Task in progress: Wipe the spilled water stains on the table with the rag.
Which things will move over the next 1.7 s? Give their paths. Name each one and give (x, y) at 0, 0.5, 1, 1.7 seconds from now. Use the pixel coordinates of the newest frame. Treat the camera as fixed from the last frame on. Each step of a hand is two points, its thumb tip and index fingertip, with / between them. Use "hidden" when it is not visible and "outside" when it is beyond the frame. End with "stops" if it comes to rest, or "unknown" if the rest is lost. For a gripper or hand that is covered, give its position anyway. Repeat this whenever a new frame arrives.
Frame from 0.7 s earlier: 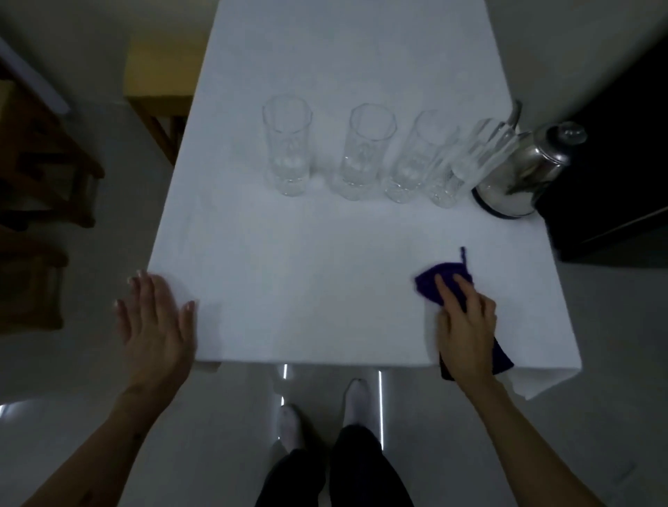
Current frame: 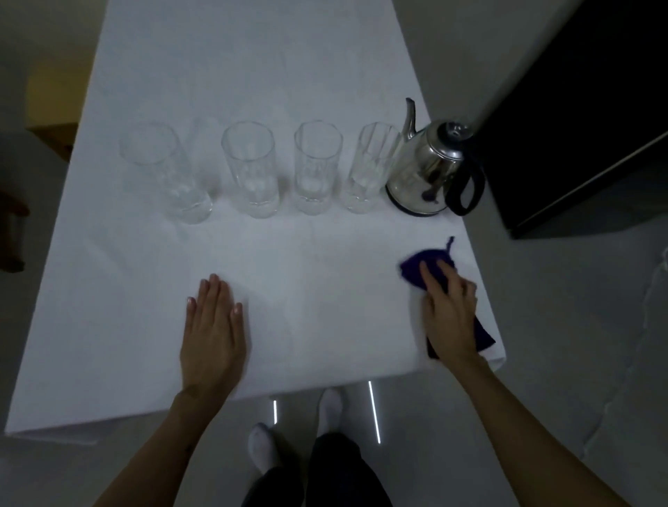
dark purple rag: (444, 303) (325, 347) (433, 286) (427, 280)
left hand: (234, 307)/(220, 285) (229, 302)/(220, 283) (393, 253)/(380, 234) (405, 244)/(399, 222)
right hand: (433, 298)/(428, 267) (316, 348)/(289, 347) (419, 271)/(429, 249) (445, 281)/(457, 258)

